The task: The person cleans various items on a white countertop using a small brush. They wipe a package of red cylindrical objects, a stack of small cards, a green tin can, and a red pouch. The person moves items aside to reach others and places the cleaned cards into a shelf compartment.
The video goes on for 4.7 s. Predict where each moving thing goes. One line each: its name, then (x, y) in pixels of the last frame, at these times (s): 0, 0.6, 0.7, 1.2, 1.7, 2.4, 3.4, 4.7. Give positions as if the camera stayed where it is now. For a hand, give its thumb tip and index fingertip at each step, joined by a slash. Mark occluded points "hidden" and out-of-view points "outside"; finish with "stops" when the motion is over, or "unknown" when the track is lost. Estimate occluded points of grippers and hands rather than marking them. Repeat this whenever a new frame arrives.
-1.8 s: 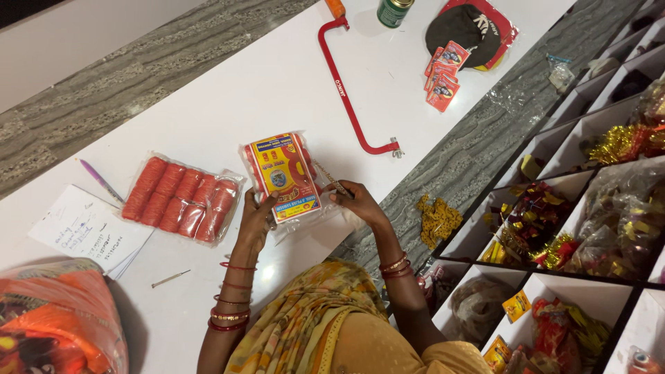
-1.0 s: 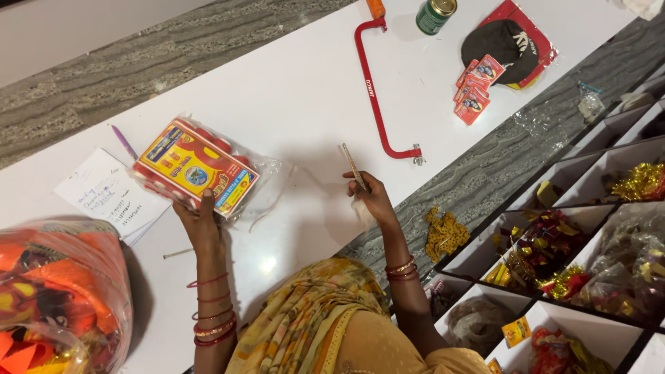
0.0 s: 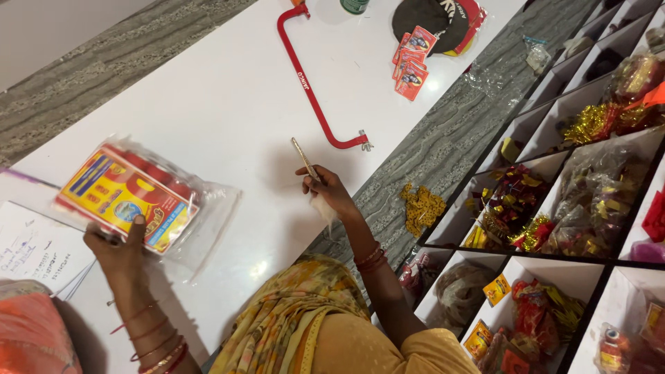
package of red rolls with yellow label: (131, 201) (227, 187) (226, 184) (245, 167) (284, 183) (395, 254) outside outside
small brush with white fluffy bristles: (313, 177) (291, 189) (289, 185) (303, 185) (325, 234) hidden outside outside
left hand: (140, 220)/(103, 217) (222, 205)/(190, 186) (224, 199)/(195, 185) (230, 187)/(216, 168) (267, 200)/(257, 172) (368, 255)/(372, 215) (496, 278)/(496, 273) (437, 235)/(438, 228)
right hand: (304, 180)/(298, 176) (283, 193)/(278, 178) (280, 194)/(275, 179) (296, 179)/(286, 168) (329, 201)/(318, 187) (403, 294)/(403, 260) outside outside

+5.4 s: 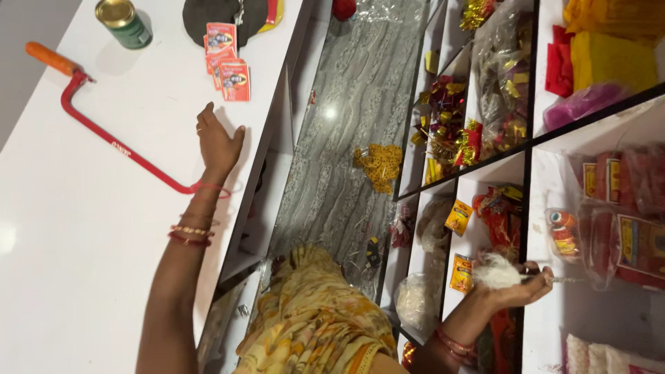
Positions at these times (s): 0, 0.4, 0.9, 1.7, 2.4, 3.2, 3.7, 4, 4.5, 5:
small brush with white fluffy bristles: (514, 275) (501, 316) (473, 300) (164, 222) (174, 240) (200, 219) (179, 230) (169, 230) (181, 215) (181, 223)
stack of small red picture cards: (226, 63) (233, 48) (241, 57) (159, 222) (145, 246) (145, 244) (152, 227) (154, 229) (171, 228) (142, 236)
left hand: (243, 128)/(210, 104) (263, 67)/(208, 45) (250, 74)/(220, 48) (142, 242)/(154, 205) (123, 260)/(125, 228) (114, 259)/(125, 230) (136, 248)/(101, 221) (148, 256)/(103, 222) (164, 268)/(105, 225) (138, 261)/(65, 237)
right hand: (546, 271)/(545, 273) (538, 306)/(535, 306) (497, 287)/(495, 281) (165, 249)/(163, 221) (183, 252)/(181, 236) (188, 225)/(192, 222) (167, 244)/(178, 238) (161, 247)/(169, 235) (176, 237)/(178, 230) (169, 243)/(174, 233)

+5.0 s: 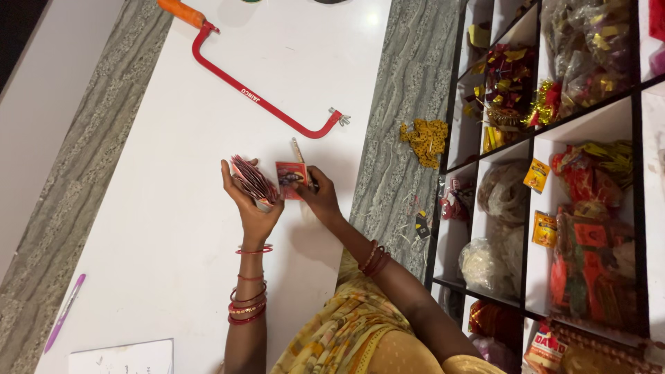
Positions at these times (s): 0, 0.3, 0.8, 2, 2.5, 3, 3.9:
small brush with white fluffy bristles: (303, 166) (300, 178) (295, 186) (260, 184) (262, 183) (261, 192) (303, 171)
stack of small red picture cards: (258, 182) (268, 186) (260, 188) (264, 196) (265, 197) (265, 199) (270, 194)
left hand: (282, 193)/(224, 163) (291, 195)/(227, 163) (286, 196)/(237, 158) (293, 199)/(251, 161) (290, 198)/(249, 161) (291, 200)/(248, 162) (293, 201)/(247, 156)
right hand: (293, 185)/(295, 176) (288, 190)/(291, 178) (294, 187)/(286, 183) (261, 194)/(261, 182) (266, 192)/(259, 179) (263, 199)/(259, 187) (293, 168)/(290, 163)

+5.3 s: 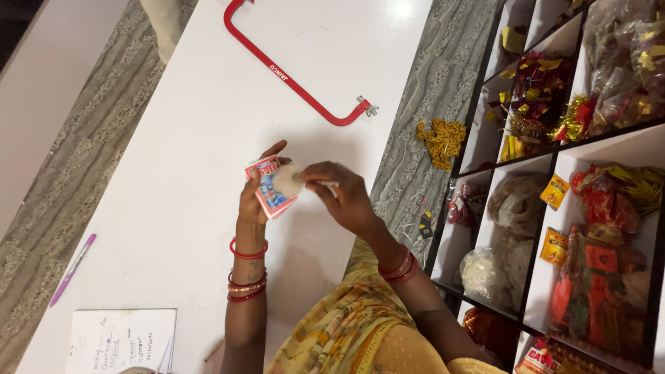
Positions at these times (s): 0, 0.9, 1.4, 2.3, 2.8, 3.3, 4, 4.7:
small brush with white fluffy bristles: (309, 182) (307, 176) (318, 184) (318, 183) (328, 187) (333, 183) (336, 183) (326, 182)
stack of small red picture cards: (271, 187) (280, 178) (288, 176) (288, 177) (293, 176) (288, 175) (288, 174) (287, 183)
left hand: (254, 167)/(283, 142) (282, 167)/(278, 156) (287, 172)/(285, 166) (287, 174)/(286, 166) (284, 175)/(280, 168) (273, 171)/(270, 167) (274, 172)/(271, 166) (283, 177)/(282, 169)
right hand: (311, 181)/(308, 175) (283, 188)/(290, 176) (296, 175)/(295, 169) (300, 176)/(299, 169) (318, 161)/(317, 158) (322, 159)/(323, 152) (323, 162)/(327, 155) (301, 181)/(305, 160)

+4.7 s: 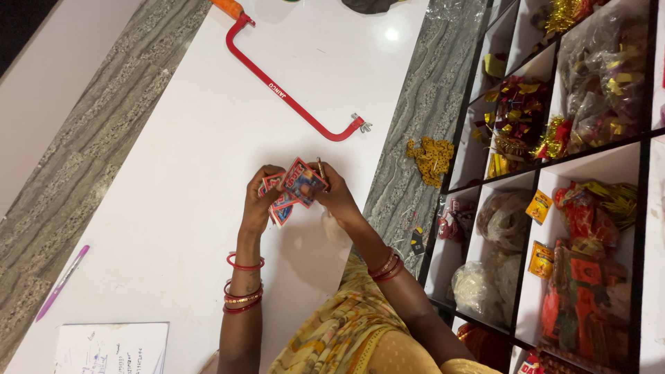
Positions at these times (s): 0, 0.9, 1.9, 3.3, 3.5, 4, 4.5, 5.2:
small brush with white fluffy bristles: (326, 190) (308, 203) (337, 208) (338, 199) hidden hidden hidden (327, 181)
stack of small red picture cards: (289, 190) (278, 195) (276, 193) (289, 203) (289, 203) (291, 203) (298, 191) (287, 174)
left hand: (284, 184)/(283, 177) (277, 180)/(277, 150) (270, 177)/(271, 150) (304, 198)/(282, 155) (304, 197)/(282, 154) (302, 198)/(281, 155) (304, 203)/(292, 162) (306, 195)/(284, 157)
right hand: (302, 189)/(306, 168) (283, 203)/(287, 187) (285, 222)/(286, 192) (287, 230)/(283, 176) (287, 226)/(282, 175) (286, 225)/(287, 175) (294, 214)/(297, 167) (345, 172)/(330, 171)

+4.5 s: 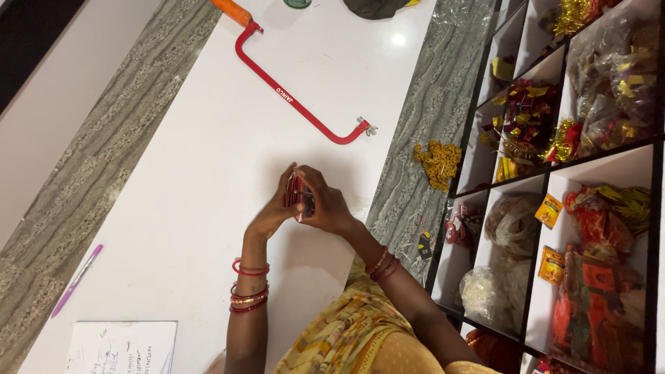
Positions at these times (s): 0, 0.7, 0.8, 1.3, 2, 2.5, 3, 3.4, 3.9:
small brush with white fluffy bristles: hidden (327, 185) (315, 184) (318, 168) (328, 167) (326, 166) (334, 156) (312, 179) (306, 183)
stack of small red picture cards: (298, 195) (288, 178) (288, 176) (291, 186) (299, 188) (308, 190) (295, 187) (285, 186) (280, 197)
left hand: (304, 207)/(293, 166) (307, 199)/(285, 160) (301, 202)/(284, 159) (308, 199)/(293, 168) (308, 203)/(296, 172) (315, 206)/(301, 176) (309, 201)/(293, 172) (305, 198)/(289, 166) (289, 196)/(289, 171)
right hand: (294, 218)/(297, 171) (345, 176)/(330, 175) (334, 178)/(322, 174) (335, 174)/(323, 174) (347, 167)/(339, 168) (337, 169)/(332, 169) (343, 167)/(336, 165) (335, 172)/(326, 180) (329, 172)/(320, 180)

